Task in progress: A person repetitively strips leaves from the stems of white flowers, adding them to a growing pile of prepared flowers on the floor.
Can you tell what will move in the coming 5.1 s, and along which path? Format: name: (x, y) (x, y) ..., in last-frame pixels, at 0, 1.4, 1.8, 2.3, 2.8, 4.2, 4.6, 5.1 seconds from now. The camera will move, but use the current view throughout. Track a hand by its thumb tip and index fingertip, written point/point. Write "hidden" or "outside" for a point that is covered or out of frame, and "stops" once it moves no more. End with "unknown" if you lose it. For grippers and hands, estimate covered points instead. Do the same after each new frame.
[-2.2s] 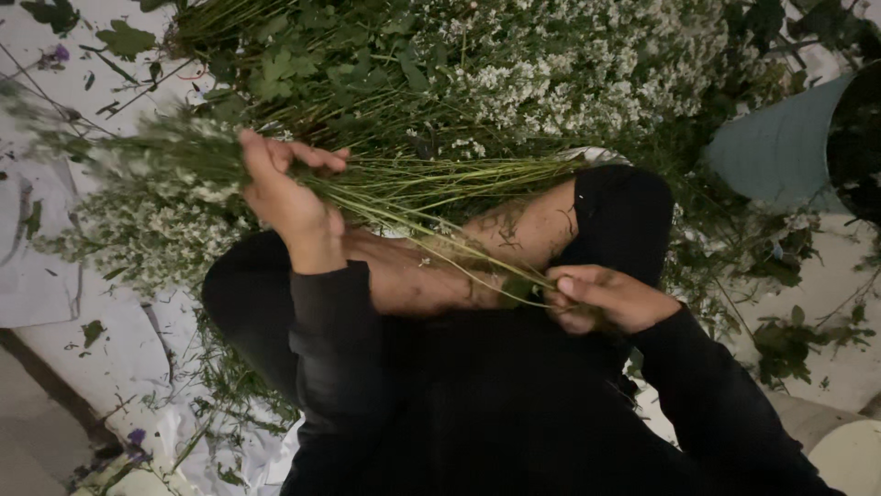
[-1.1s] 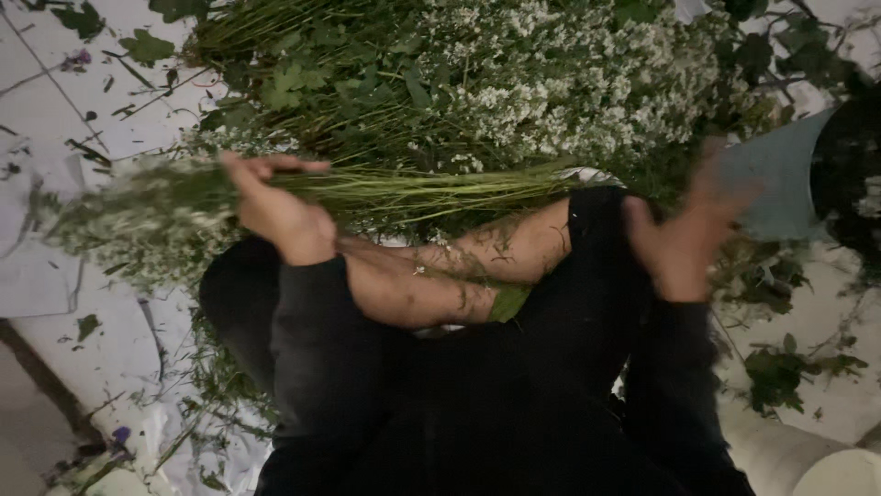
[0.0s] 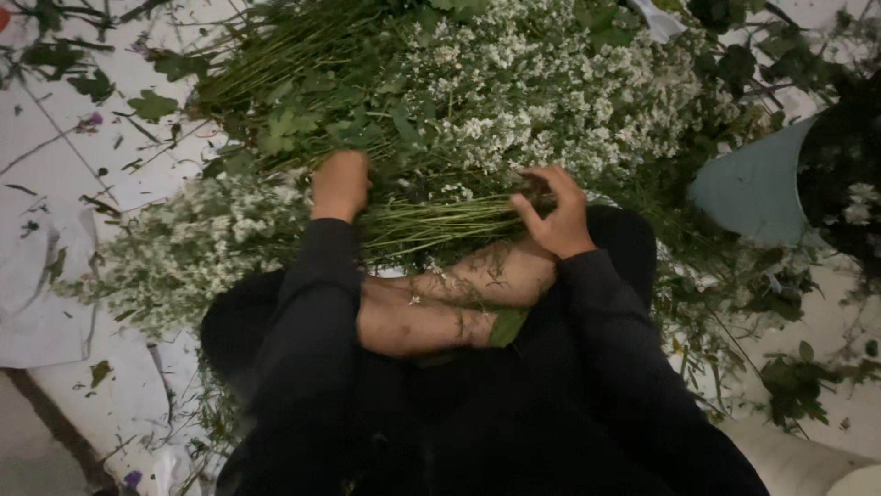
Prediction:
white flower stems, second bunch: (447, 149) (442, 113) (229, 39) (277, 89) (344, 104) (208, 140) (306, 200) (302, 220)
left hand: (369, 190)/(366, 182) (390, 151)/(391, 122) (268, 45)/(314, 68) (363, 122)/(402, 129) (375, 122)/(421, 133) (201, 124)/(236, 145) (349, 181)/(389, 200) (371, 227)/(354, 249)
right hand: (515, 204)/(523, 182) (524, 187)/(522, 187) (517, 186)/(522, 166) (430, 208)/(446, 154) (414, 201)/(414, 170) (616, 157)/(626, 168) (485, 220)/(480, 193) (469, 250)/(470, 182)

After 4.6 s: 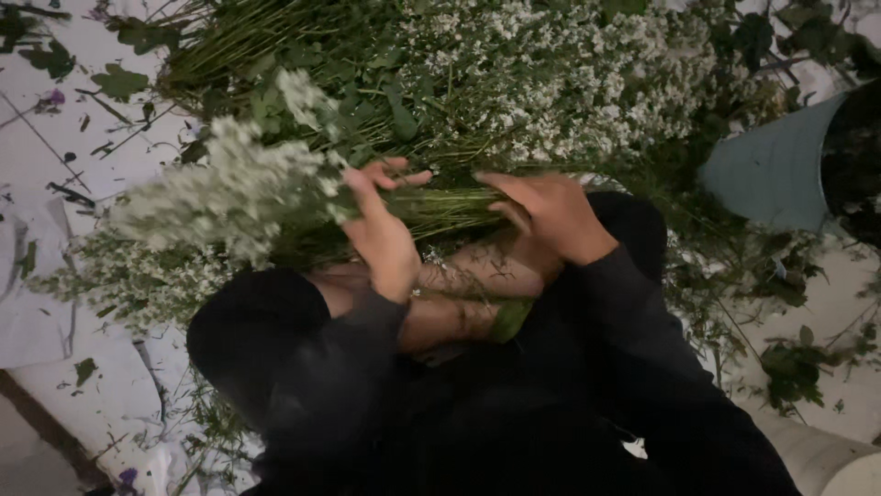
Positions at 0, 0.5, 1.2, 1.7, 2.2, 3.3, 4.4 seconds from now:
white flower stems, second bunch: (296, 196) (292, 214) (277, 210) hidden hidden hidden hidden
white flower stems, third bunch: hidden hidden hidden hidden (538, 108) (527, 77) (593, 102)
left hand: (344, 177)/(388, 196) (368, 224)/(350, 245) (446, 256)/(444, 179) (423, 184)/(405, 159) (446, 241)/(457, 201) (451, 233)/(461, 202) (337, 40)/(330, 53)
right hand: (491, 214)/(485, 184) (472, 243)/(474, 170) (496, 190)/(506, 143) (521, 166)/(497, 134) (500, 157)/(507, 133) (489, 104)/(493, 55) (668, 104)/(645, 99)

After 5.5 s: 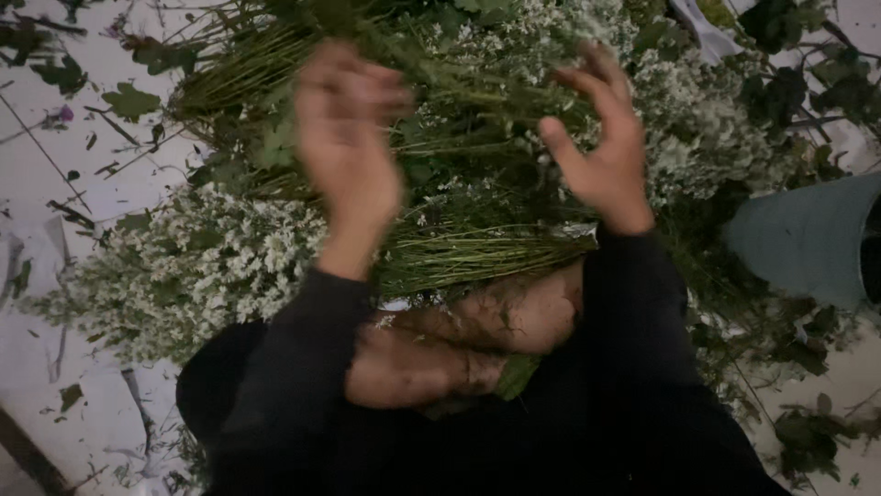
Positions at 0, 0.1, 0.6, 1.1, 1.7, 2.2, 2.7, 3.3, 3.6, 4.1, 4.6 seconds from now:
white flower stems, third bunch: (482, 90) (476, 83) (346, 150) (360, 168) (365, 183) (374, 198) (346, 193) (370, 170) (340, 161) (320, 166) (296, 178)
left hand: (363, 91)/(346, 75) (476, 144)/(472, 139) (430, 150)/(450, 147) (426, 190)/(453, 235) (420, 197)/(440, 262) (426, 215)/(445, 269) (424, 198)/(457, 246) (459, 206)/(499, 232) (416, 170)/(457, 189) (344, 147)/(386, 162) (339, 158)/(380, 164)
right hand: (545, 135)/(557, 78) (552, 140)/(537, 93) (549, 225)/(533, 211) (499, 281)/(489, 256) (467, 283)/(469, 316) (493, 314)/(507, 339) (529, 320)/(517, 302) (490, 243)/(486, 256) (515, 252)/(527, 270) (648, 222)/(642, 239) (719, 224)/(793, 148)

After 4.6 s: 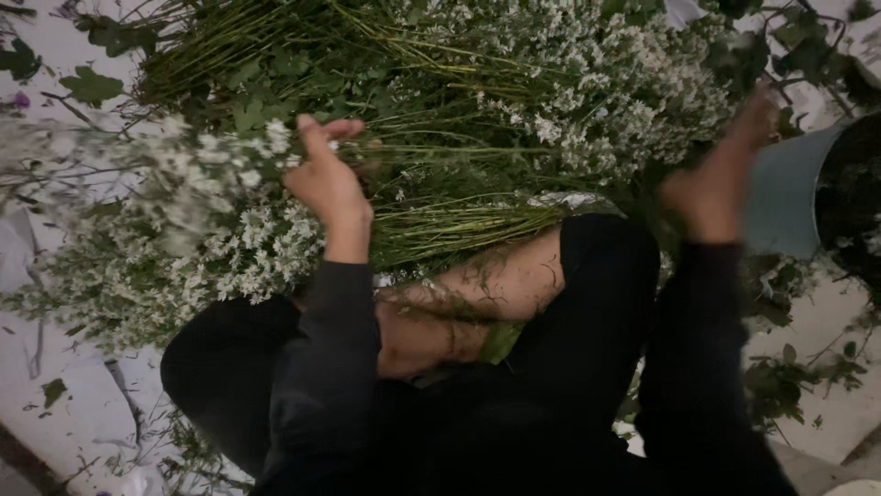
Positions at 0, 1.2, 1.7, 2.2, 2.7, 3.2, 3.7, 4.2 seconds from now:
white flower stems, third bunch: (268, 154) (301, 160) (294, 170) (267, 171) (256, 178) (228, 268) (240, 252) hidden
left hand: (309, 128)/(351, 133) (446, 181)/(438, 171) (415, 154)/(426, 192) (339, 135)/(344, 155) (308, 148)/(324, 167) (179, 275)/(139, 336) (389, 151)/(379, 117) (370, 85)/(357, 89)
right hand: (683, 182)/(748, 103) (467, 181)/(461, 194) (484, 196)/(478, 206) (622, 167)/(616, 171) (702, 184)/(701, 116) (493, 234)/(493, 236) (542, 137)/(544, 122) (582, 121)/(605, 73)

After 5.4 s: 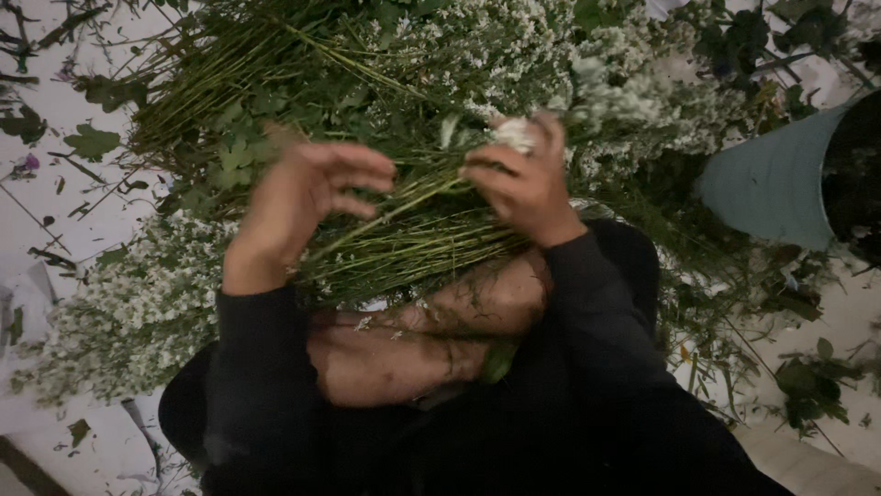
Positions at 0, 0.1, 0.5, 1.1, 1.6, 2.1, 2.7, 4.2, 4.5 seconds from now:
single white flower stem: (516, 141) (507, 145) (481, 78) (319, 120) (273, 149) (199, 171) (191, 197) (220, 305) hidden
left hand: (307, 163)/(383, 158) (399, 227)/(404, 197) (373, 186)/(385, 177) (395, 179)/(407, 149) (321, 156)/(339, 223) (239, 146)/(305, 189) (198, 173)/(244, 234) (439, 257)/(437, 251) (414, 205)/(416, 197)
right hand: (473, 179)/(466, 188) (469, 189)/(453, 195) (608, 114)/(629, 97) (449, 214)/(427, 208) (386, 219)/(370, 240) (411, 267)/(413, 297) (503, 314)/(518, 339) (500, 168)/(492, 186) (485, 169)/(511, 171)

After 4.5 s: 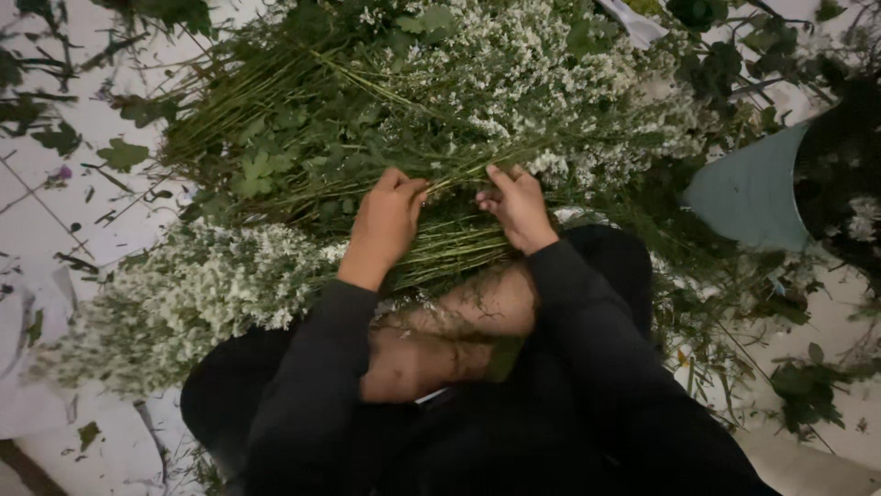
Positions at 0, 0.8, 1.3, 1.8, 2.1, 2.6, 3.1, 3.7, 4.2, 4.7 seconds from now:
branching white flower stem: (530, 152) (526, 114) (288, 179) (301, 181) (295, 187) (162, 206) (142, 232) (246, 199) (347, 121) (300, 237)
left hand: (426, 205)/(427, 199) (499, 256)/(483, 248) (338, 179)/(393, 208) (378, 186)/(436, 214) (339, 170)/(403, 193) (150, 189)/(233, 192) (109, 207)/(172, 214) (431, 235)/(406, 173) (278, 186)/(280, 180) (397, 246)/(389, 216)
right hand: (490, 173)/(513, 177) (525, 175)/(508, 171) (428, 274)/(406, 273) (406, 248)/(403, 285) (420, 282)/(421, 317) (505, 336)/(511, 374) (735, 221)/(760, 183) (495, 238)/(487, 230) (545, 235)/(536, 246) (499, 263)/(497, 254)

